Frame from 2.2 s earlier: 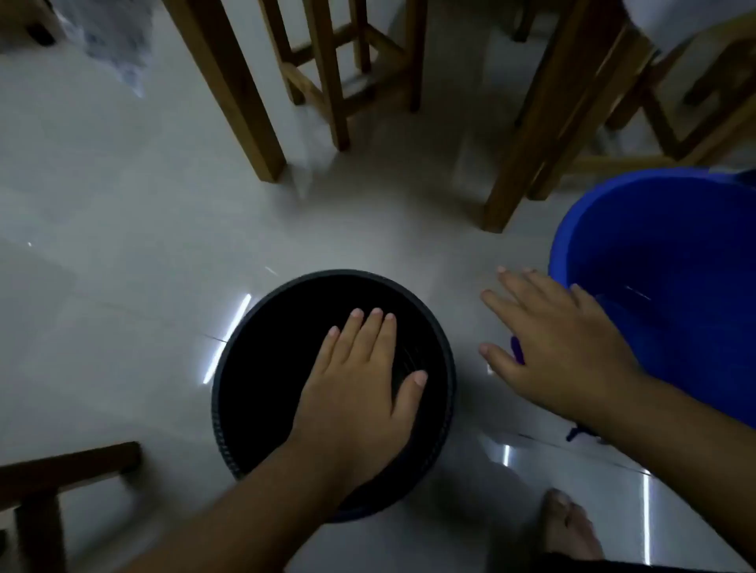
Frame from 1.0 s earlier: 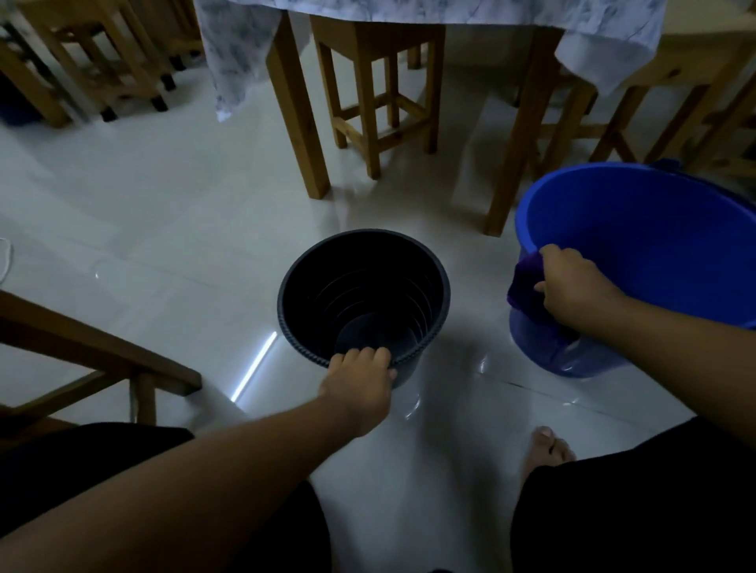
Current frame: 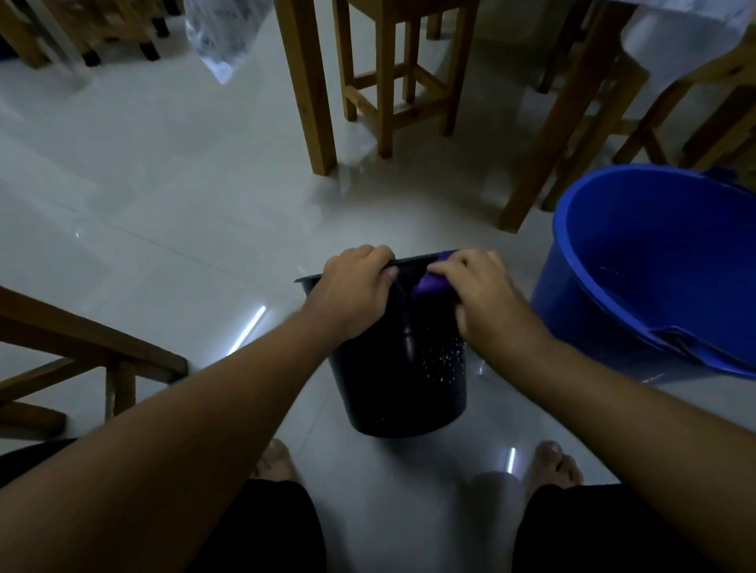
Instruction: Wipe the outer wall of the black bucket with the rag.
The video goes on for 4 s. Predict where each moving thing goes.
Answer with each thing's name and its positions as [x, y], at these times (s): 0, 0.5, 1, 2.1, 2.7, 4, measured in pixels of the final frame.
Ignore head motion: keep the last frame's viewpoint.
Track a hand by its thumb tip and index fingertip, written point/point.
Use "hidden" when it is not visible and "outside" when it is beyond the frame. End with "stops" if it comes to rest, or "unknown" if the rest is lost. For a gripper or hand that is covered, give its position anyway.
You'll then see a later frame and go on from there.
black plastic bucket: [393, 345] [361, 327] [377, 361] [391, 364] [391, 362] [383, 371]
purple rag: [437, 284] [413, 342] [410, 341] [430, 373] [428, 375] [418, 336]
left hand: [392, 269]/[387, 270] [345, 245]/[335, 259] [355, 279]/[346, 293] [381, 294]/[369, 284] [377, 295]/[365, 286] [368, 297]/[360, 285]
right hand: [461, 302]/[435, 268] [394, 394]/[381, 344] [382, 379]/[388, 324] [399, 416]/[397, 365] [397, 415]/[392, 367] [384, 359]/[393, 317]

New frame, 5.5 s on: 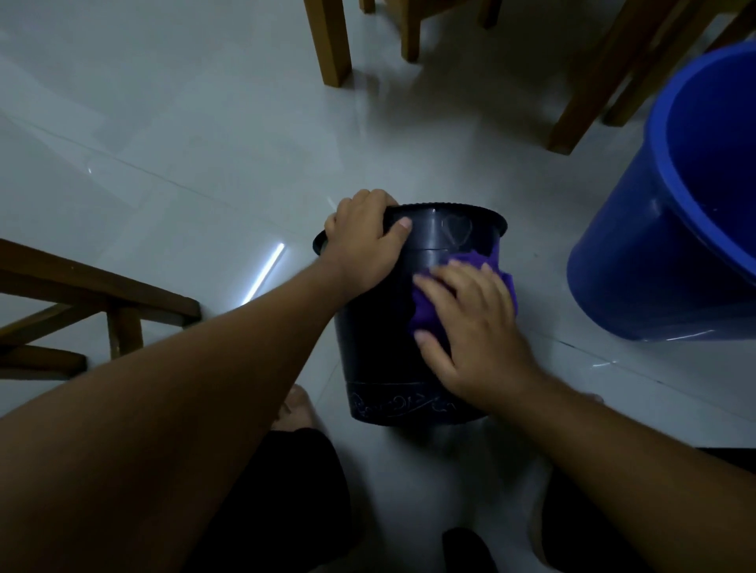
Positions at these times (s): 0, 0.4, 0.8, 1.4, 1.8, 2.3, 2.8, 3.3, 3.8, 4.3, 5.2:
purple rag: [463, 291] [452, 287] [459, 284] [454, 328] [450, 328] [454, 322] [460, 315] [452, 328] [455, 306] [457, 278] [450, 308]
left hand: [405, 218]/[394, 213] [387, 221]/[372, 222] [379, 222]/[363, 225] [409, 217]/[408, 203] [403, 217]/[397, 213] [377, 219]/[367, 237] [394, 218]/[399, 207] [388, 223]/[385, 228] [400, 217]/[379, 230] [386, 222]/[373, 227] [383, 216]/[377, 220]
right hand: [420, 329]/[424, 274] [409, 325]/[417, 271] [416, 314]/[427, 260] [410, 370]/[407, 317] [410, 372]/[406, 318] [413, 368]/[408, 315] [419, 356]/[417, 303] [411, 378]/[403, 324] [415, 342]/[411, 292] [414, 306]/[420, 257] [409, 344]/[406, 295]

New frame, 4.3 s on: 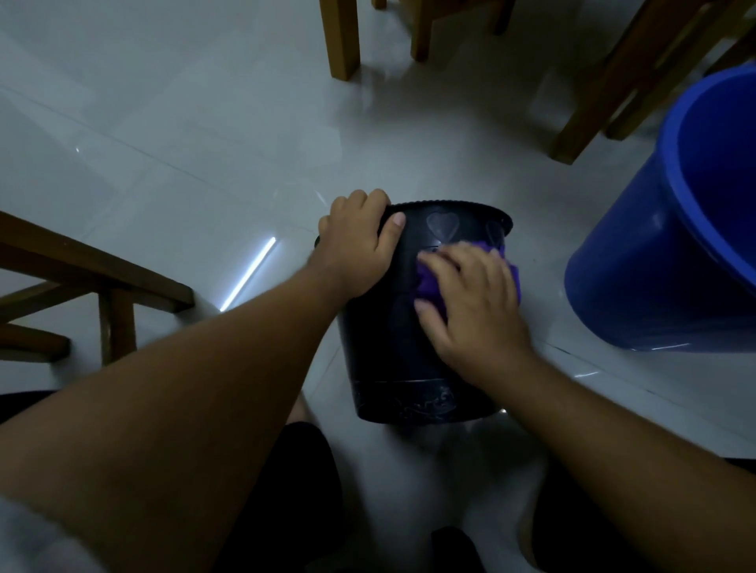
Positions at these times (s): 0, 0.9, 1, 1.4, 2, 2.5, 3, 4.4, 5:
black plastic bucket: [416, 313] [413, 311] [405, 301] [414, 307] [408, 313] [407, 312] [408, 309] [444, 310] [435, 307]
purple rag: [465, 276] [457, 306] [453, 275] [456, 263] [461, 272] [459, 308] [452, 335] [484, 325] [484, 313]
left hand: [397, 217]/[382, 221] [394, 210]/[387, 214] [382, 203]/[375, 209] [387, 208]/[381, 214] [412, 216]/[399, 209] [402, 220]/[387, 216] [388, 220]/[389, 203] [409, 224]/[412, 212] [438, 219]/[435, 201]
right hand: [421, 302]/[429, 254] [413, 340]/[413, 291] [408, 305]/[414, 259] [411, 292]/[418, 245] [417, 300]/[424, 255] [415, 339]/[424, 286] [407, 377]/[405, 323] [438, 370]/[439, 315] [437, 352]/[441, 296]

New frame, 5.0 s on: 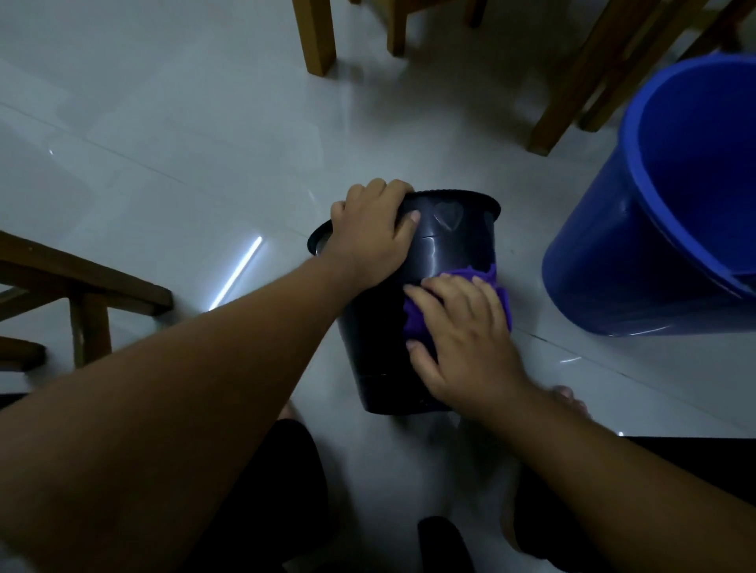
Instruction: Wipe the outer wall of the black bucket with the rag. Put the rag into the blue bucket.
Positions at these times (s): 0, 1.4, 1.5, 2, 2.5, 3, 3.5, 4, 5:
black plastic bucket: [411, 300] [399, 302] [397, 303] [401, 301] [408, 301] [412, 314] [386, 199] [383, 208] [394, 194]
purple rag: [457, 304] [445, 304] [444, 305] [435, 298] [441, 295] [473, 275] [510, 288] [492, 315] [665, 204]
left hand: [411, 212]/[408, 194] [389, 208]/[371, 207] [386, 208]/[368, 207] [396, 207]/[377, 203] [408, 205]/[388, 202] [413, 241]/[407, 207] [388, 272]/[415, 238] [416, 310]/[401, 274] [482, 270]/[464, 210]
right hand: [413, 344]/[416, 288] [431, 305]/[417, 267] [425, 306]/[416, 267] [412, 311]/[428, 271] [418, 294]/[437, 275] [449, 250]/[473, 240] [462, 252]/[489, 242] [458, 295]/[477, 280] [662, 121]/[679, 124]

